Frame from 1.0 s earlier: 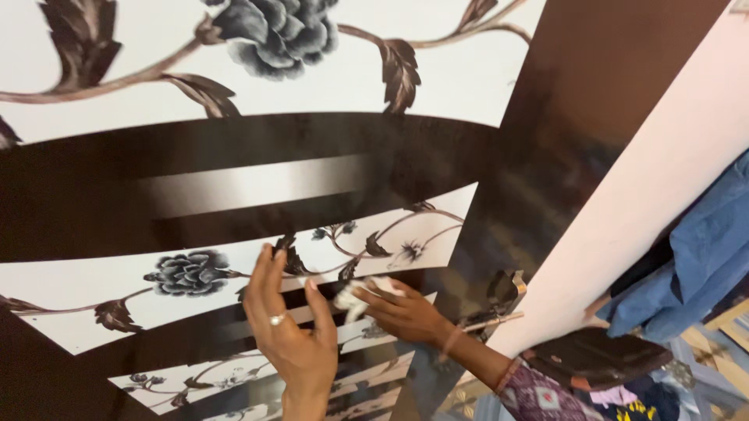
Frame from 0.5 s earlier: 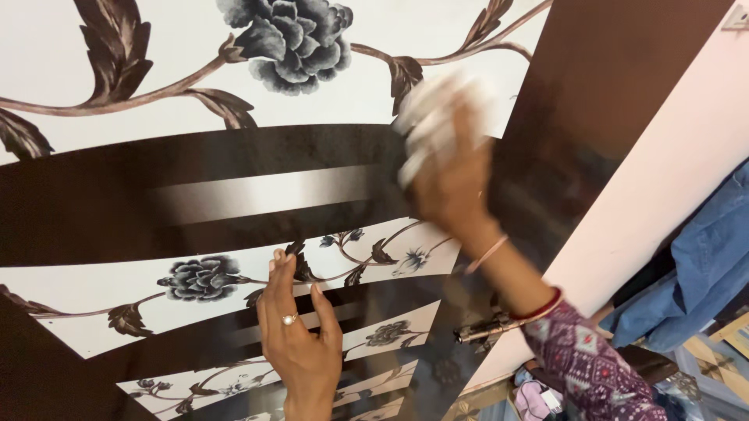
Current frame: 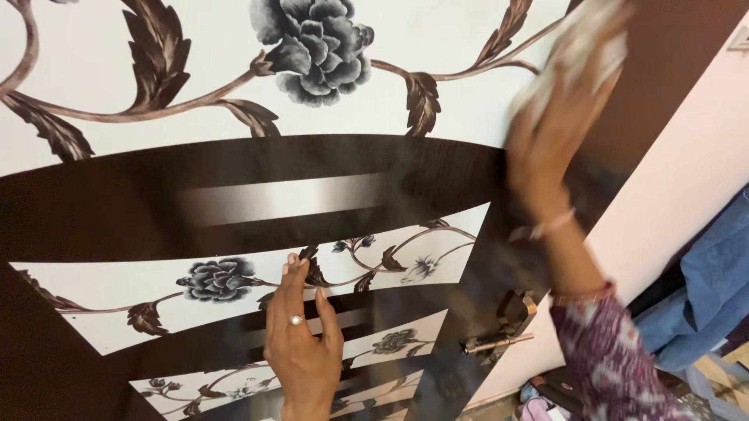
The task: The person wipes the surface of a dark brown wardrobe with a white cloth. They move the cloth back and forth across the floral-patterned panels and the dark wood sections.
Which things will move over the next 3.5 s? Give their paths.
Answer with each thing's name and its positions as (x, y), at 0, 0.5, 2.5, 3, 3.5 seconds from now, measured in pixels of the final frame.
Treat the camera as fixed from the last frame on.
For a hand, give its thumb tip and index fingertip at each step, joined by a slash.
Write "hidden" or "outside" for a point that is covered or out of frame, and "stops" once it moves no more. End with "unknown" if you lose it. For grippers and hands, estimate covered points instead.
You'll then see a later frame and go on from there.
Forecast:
white cloth: (573, 53) (335, 285) (291, 124) (222, 281) (108, 41)
left hand: (318, 291)/(301, 264) (309, 291)/(291, 265) (209, 326)/(183, 301) (184, 338)/(144, 315) (169, 343)/(124, 318)
right hand: (526, 109)/(547, 76) (352, 298)/(335, 279) (325, 149)/(283, 126) (239, 304)/(199, 286) (133, 72)/(98, 21)

